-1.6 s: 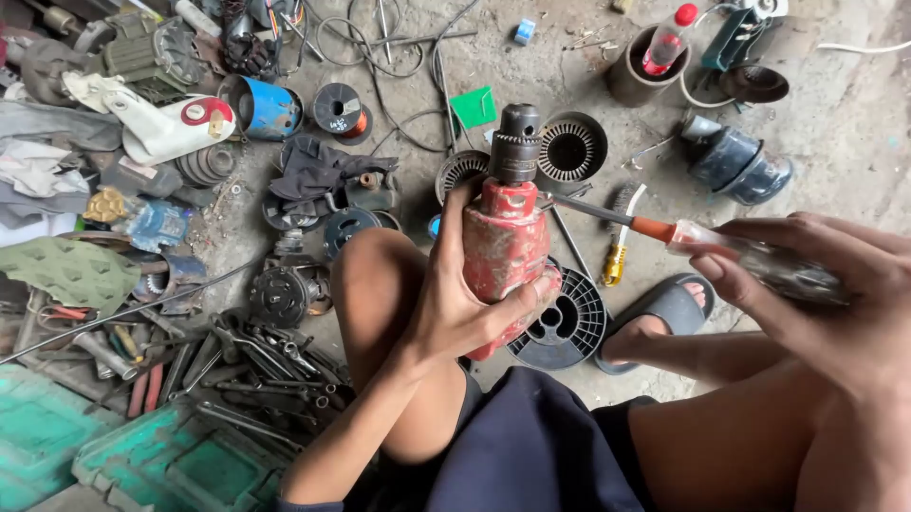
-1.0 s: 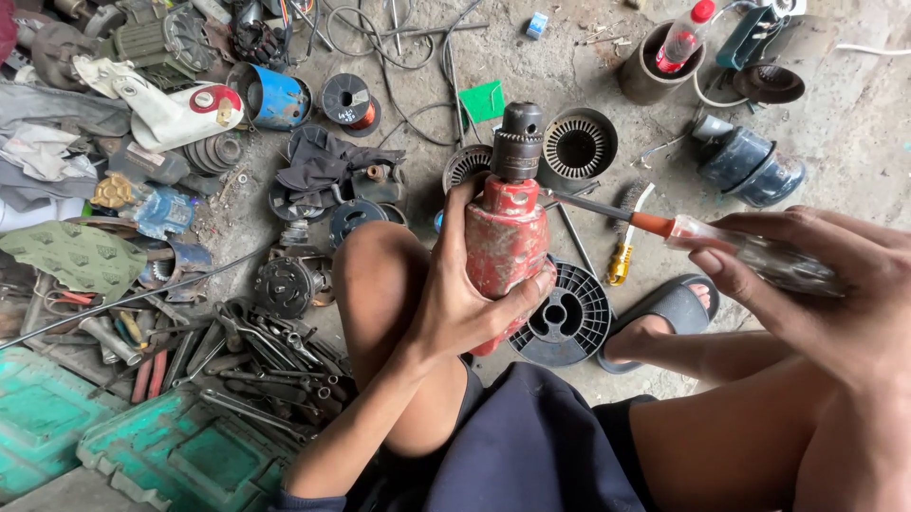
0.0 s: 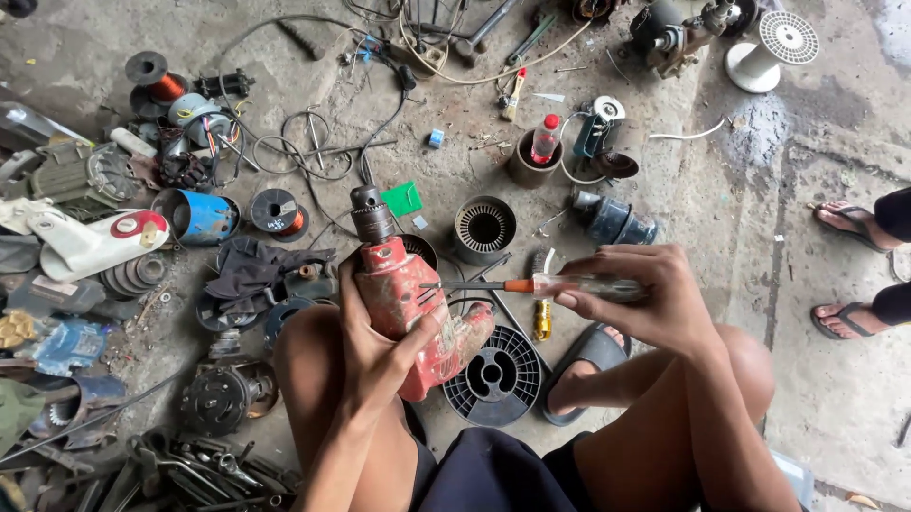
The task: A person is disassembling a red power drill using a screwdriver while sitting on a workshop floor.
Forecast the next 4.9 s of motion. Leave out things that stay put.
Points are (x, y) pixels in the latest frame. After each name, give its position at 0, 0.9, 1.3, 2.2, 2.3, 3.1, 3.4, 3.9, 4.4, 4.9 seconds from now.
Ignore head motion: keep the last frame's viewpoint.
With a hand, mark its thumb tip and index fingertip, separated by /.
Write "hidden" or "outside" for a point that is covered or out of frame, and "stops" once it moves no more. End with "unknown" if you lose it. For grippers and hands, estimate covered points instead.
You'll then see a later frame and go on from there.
clear-handled screwdriver with orange collar: (538, 286) (536, 264) (556, 251) (588, 223) (556, 258) (520, 284) (532, 287) (542, 290) (539, 293) (538, 311)
left hand: (435, 317)/(392, 257) (454, 313)/(393, 259) (453, 312)/(391, 256) (438, 319)/(387, 252) (434, 319)/(381, 252) (439, 320)/(383, 256) (438, 324)/(384, 254) stops
right hand: (566, 297)/(565, 281) (567, 280)/(564, 264) (582, 273)/(574, 253) (613, 268)/(626, 231) (585, 281)/(595, 247) (545, 300)/(542, 279) (558, 302)/(554, 283) (572, 307)/(569, 287) (571, 309)/(566, 284) (554, 325)/(564, 366)

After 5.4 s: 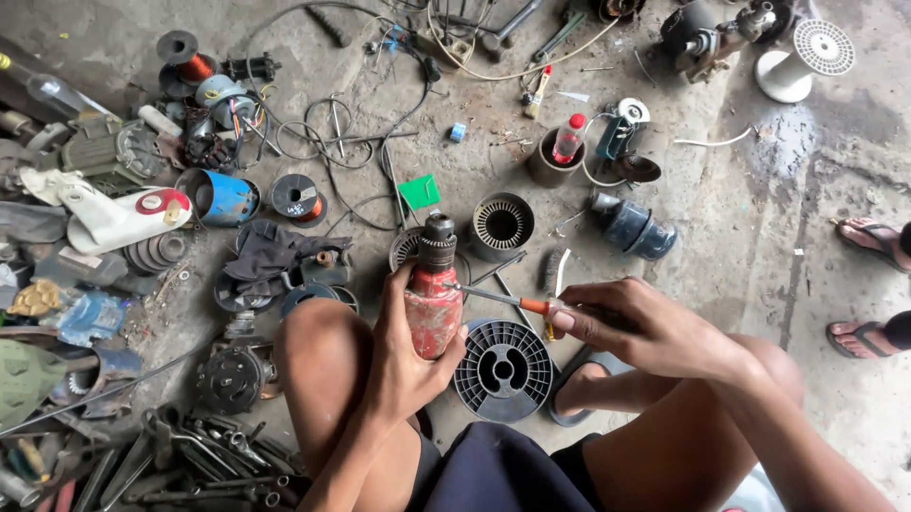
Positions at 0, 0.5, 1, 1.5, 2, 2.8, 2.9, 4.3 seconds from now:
red power drill: (434, 304) (432, 308) (434, 308) (435, 307) (436, 308) (367, 283) (369, 286) (369, 252)
clear-handled screwdriver with orange collar: (545, 307) (545, 306) (545, 305) (547, 306) (548, 307) (675, 223) (672, 225) (581, 320)
left hand: (467, 331)/(426, 260) (465, 335)/(426, 264) (465, 335)/(429, 265) (468, 335)/(429, 264) (469, 335)/(430, 263) (374, 276)/(332, 254) (373, 276)/(331, 255) (351, 205)/(315, 214)
right hand: (554, 316)/(572, 346) (561, 323)/(560, 326) (559, 321)/(558, 324) (564, 319)/(564, 328) (566, 319)/(566, 329) (678, 240)/(651, 250) (672, 242)/(651, 253) (579, 339)/(588, 325)

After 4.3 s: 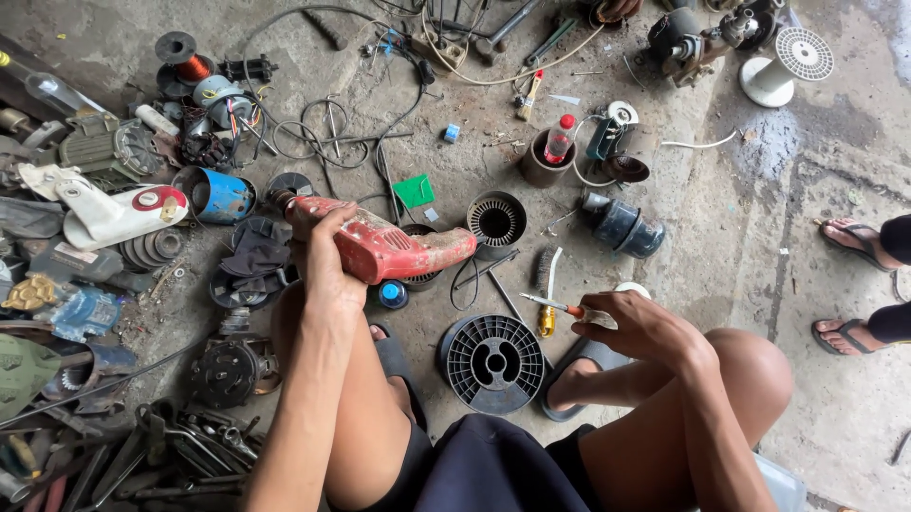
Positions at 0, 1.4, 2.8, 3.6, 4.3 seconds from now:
red power drill: (373, 246) (377, 244) (378, 344) (394, 332) (403, 329)
clear-handled screwdriver with orange collar: (579, 313) (582, 307) (518, 332) (530, 337) (531, 327)
left hand: (357, 200)/(320, 209) (361, 195)/(325, 208) (399, 381)/(380, 298) (425, 369)/(390, 290) (435, 357)/(394, 287)
right hand: (577, 331)/(585, 318) (582, 327)/(589, 317) (531, 353)/(528, 320) (586, 378)/(554, 339) (550, 338)/(552, 362)

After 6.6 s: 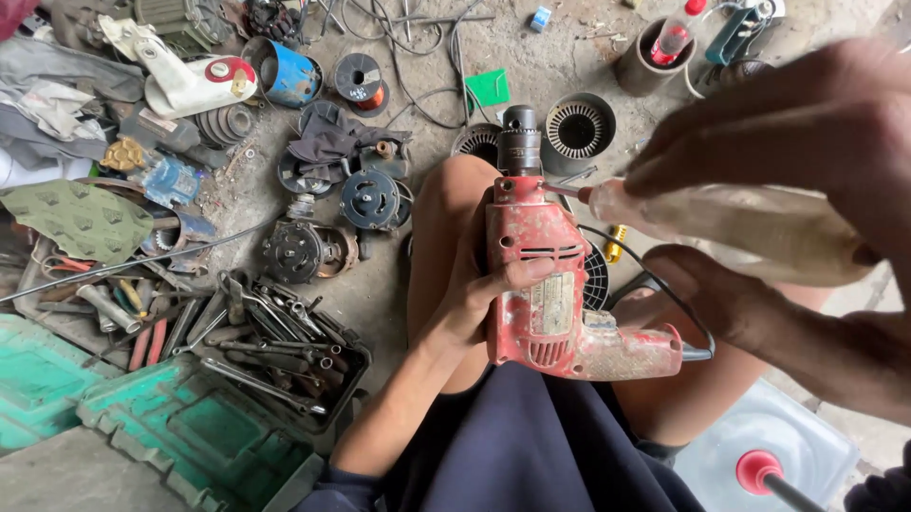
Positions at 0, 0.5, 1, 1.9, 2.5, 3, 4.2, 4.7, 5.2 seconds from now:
red power drill: (532, 263) (530, 268) (537, 297) (555, 298) (552, 291) (562, 299) (553, 310) (559, 315) (560, 314)
clear-handled screwdriver with orange collar: (641, 206) (628, 202) (613, 197) (607, 237) (596, 234) (570, 242) (584, 237) stops
left hand: (539, 273)/(543, 207) (535, 266)/(537, 215) (538, 290)/(544, 240) (567, 292)/(555, 262) (569, 290)/(539, 236) (560, 257)/(572, 232) (579, 248)/(575, 246) (581, 247)/(567, 244) (580, 252)/(567, 240)

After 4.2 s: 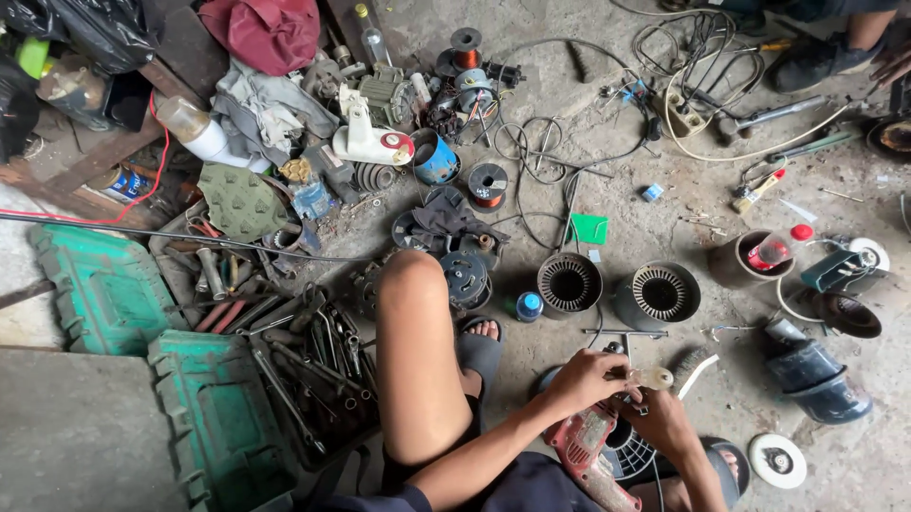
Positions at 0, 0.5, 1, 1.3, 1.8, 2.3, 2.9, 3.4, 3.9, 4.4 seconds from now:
clear-handled screwdriver with orange collar: (641, 377) (643, 378) (647, 378) (660, 385) (643, 379) (662, 380) (645, 382) (654, 385) (601, 355) (590, 346)
left hand: (632, 384)/(629, 381) (634, 384)/(622, 376) (631, 390)/(622, 372) (621, 382)/(634, 376) (630, 383)/(621, 371) (635, 386)/(634, 372) (630, 384)/(635, 367) (629, 382)/(635, 367) (619, 363)/(614, 354) (623, 364)/(602, 360)
right hand: (621, 408)/(627, 401) (625, 401)/(634, 412) (622, 399)/(635, 406) (627, 394)/(634, 398) (622, 400)/(630, 390) (628, 394)/(628, 390) (628, 384)/(625, 388) (628, 389)/(620, 399) (614, 385)/(627, 381) (614, 383)/(621, 380)

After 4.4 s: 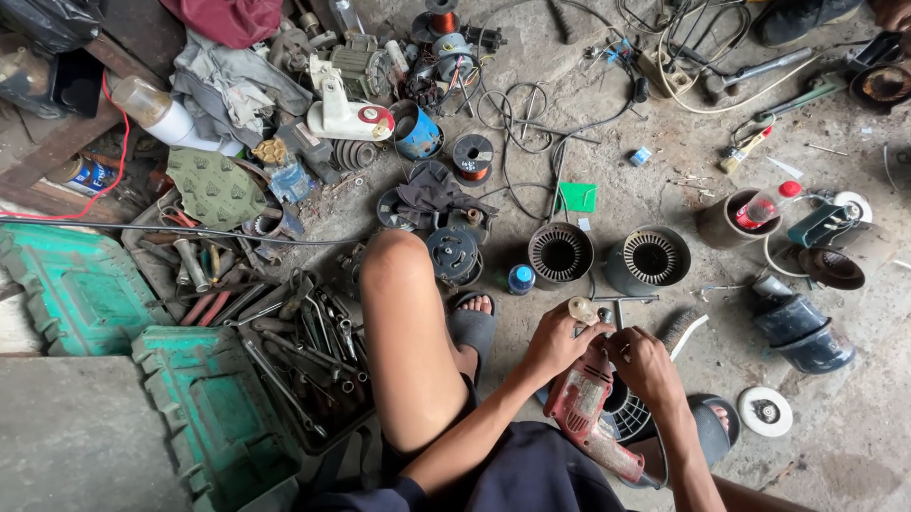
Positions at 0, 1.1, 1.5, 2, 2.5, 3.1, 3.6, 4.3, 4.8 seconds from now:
red power drill: (582, 397) (587, 390) (585, 391) (587, 389) (587, 391) (600, 385) (601, 390) (616, 383) (620, 387)
small metal screw: hidden hidden hidden hidden hidden (646, 367) (642, 347) hidden hidden
left hand: (616, 329)/(595, 326) (621, 335)/(599, 332) (622, 337)/(598, 335) (624, 337)/(598, 331) (623, 338)/(600, 333) (623, 334)/(618, 328) (634, 349)/(634, 343) (620, 334)/(623, 333) (620, 340)/(621, 336)
right hand: (607, 346)/(614, 343) (608, 350)/(611, 345) (606, 348)/(608, 346) (604, 349)/(609, 349) (608, 348)/(605, 346) (643, 347)/(639, 349) (648, 346)/(643, 351) (700, 373)/(700, 368) (657, 370)/(656, 366)

